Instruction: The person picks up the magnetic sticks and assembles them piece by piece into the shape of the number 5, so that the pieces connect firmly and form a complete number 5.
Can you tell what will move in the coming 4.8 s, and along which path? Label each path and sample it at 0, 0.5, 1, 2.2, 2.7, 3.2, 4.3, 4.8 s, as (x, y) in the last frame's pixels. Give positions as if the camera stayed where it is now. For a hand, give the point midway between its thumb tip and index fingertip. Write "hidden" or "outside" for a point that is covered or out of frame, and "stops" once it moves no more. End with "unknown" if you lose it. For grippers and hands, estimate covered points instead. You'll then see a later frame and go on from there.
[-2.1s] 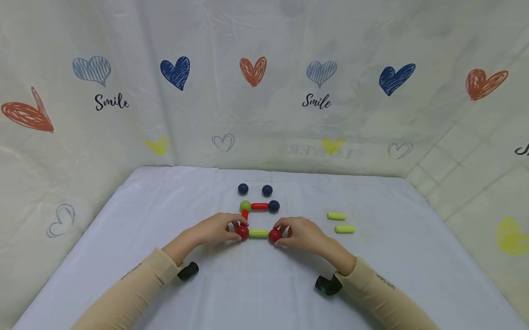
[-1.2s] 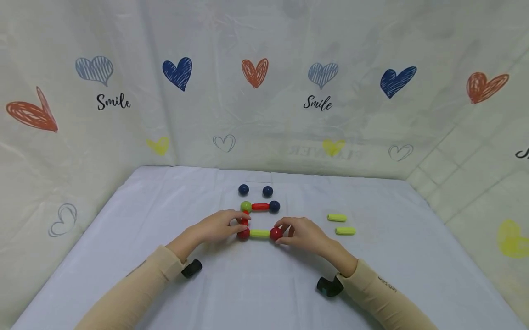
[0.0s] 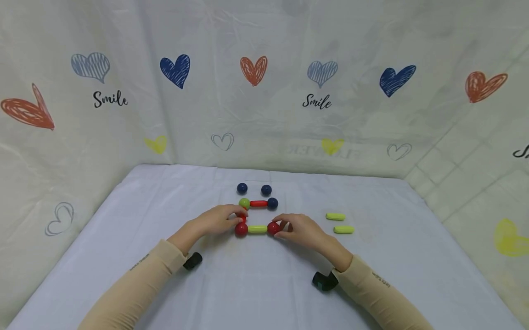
yellow-green magnetic stick: (336, 216) (335, 216) (335, 216) (310, 220) (292, 239) (282, 248) (276, 244) (275, 245)
left hand: (251, 219) (250, 224) (250, 227) stops
right hand: (282, 231) (323, 211) (344, 215) (318, 221) (300, 237) (290, 244) (283, 234) (281, 234)

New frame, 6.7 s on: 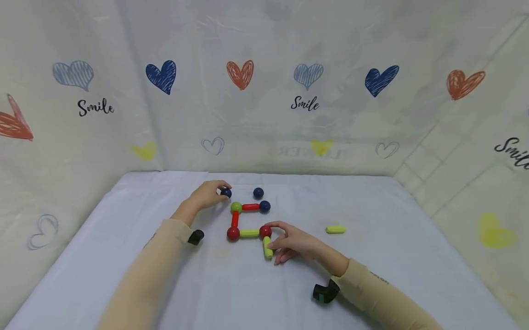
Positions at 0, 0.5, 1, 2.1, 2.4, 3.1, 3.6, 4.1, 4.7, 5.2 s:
dark blue magnetic ball: (226, 192) (218, 200) (227, 221) (257, 265) (260, 264) (260, 262) (257, 260) (258, 259) (260, 258) (266, 258)
left hand: (236, 194) (229, 201) (238, 222) (269, 268) (271, 266) (271, 260) (266, 259) (266, 259) (267, 258) (252, 238)

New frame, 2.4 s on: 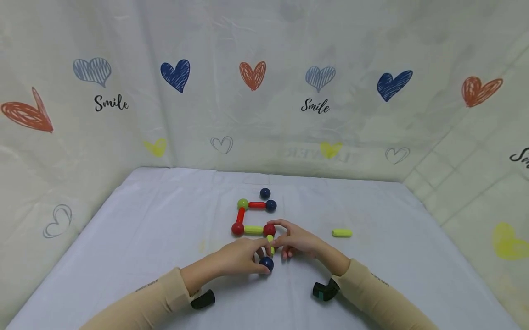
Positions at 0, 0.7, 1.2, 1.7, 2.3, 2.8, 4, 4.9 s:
left hand: (277, 267) (277, 260) (272, 259) (272, 259) (273, 258) (258, 237) (249, 228) (249, 227)
right hand: (276, 235) (277, 235) (276, 234) (276, 234) (276, 232) (275, 232) (298, 226) (351, 234)

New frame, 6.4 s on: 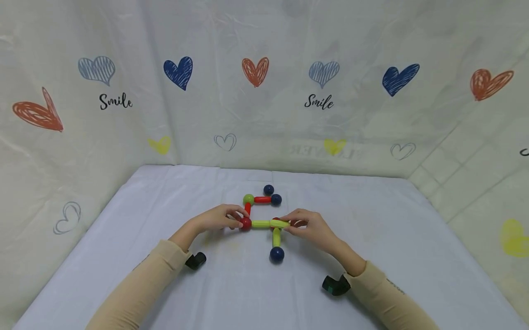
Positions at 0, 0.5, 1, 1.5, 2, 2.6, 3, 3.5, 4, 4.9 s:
yellow-green magnetic stick: (279, 224) (265, 241) (259, 253) stops
dark blue magnetic ball: (269, 190) (269, 190) (269, 190) (269, 190) (269, 190) (269, 190) (269, 190) (270, 190) (267, 191) (249, 195)
left hand: (251, 222) (252, 222) (252, 222) (252, 222) (250, 217) (266, 191) (275, 186) (279, 192) (276, 192) (257, 197)
right hand: (290, 226) (275, 243) (270, 253) (268, 257) (278, 245) (283, 255) stops

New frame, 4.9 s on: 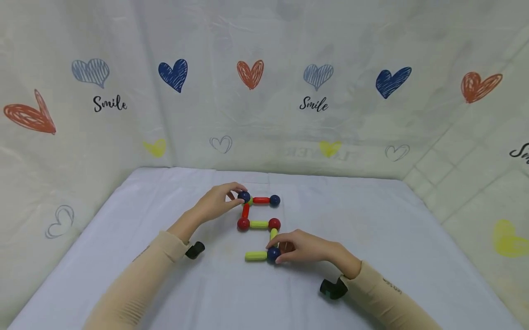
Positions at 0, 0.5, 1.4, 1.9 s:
yellow-green magnetic stick: (256, 256) (256, 249) stops
dark blue magnetic ball: (244, 197) (237, 223) (239, 243) (239, 245)
left hand: (252, 198) (246, 223) (247, 243) (248, 246)

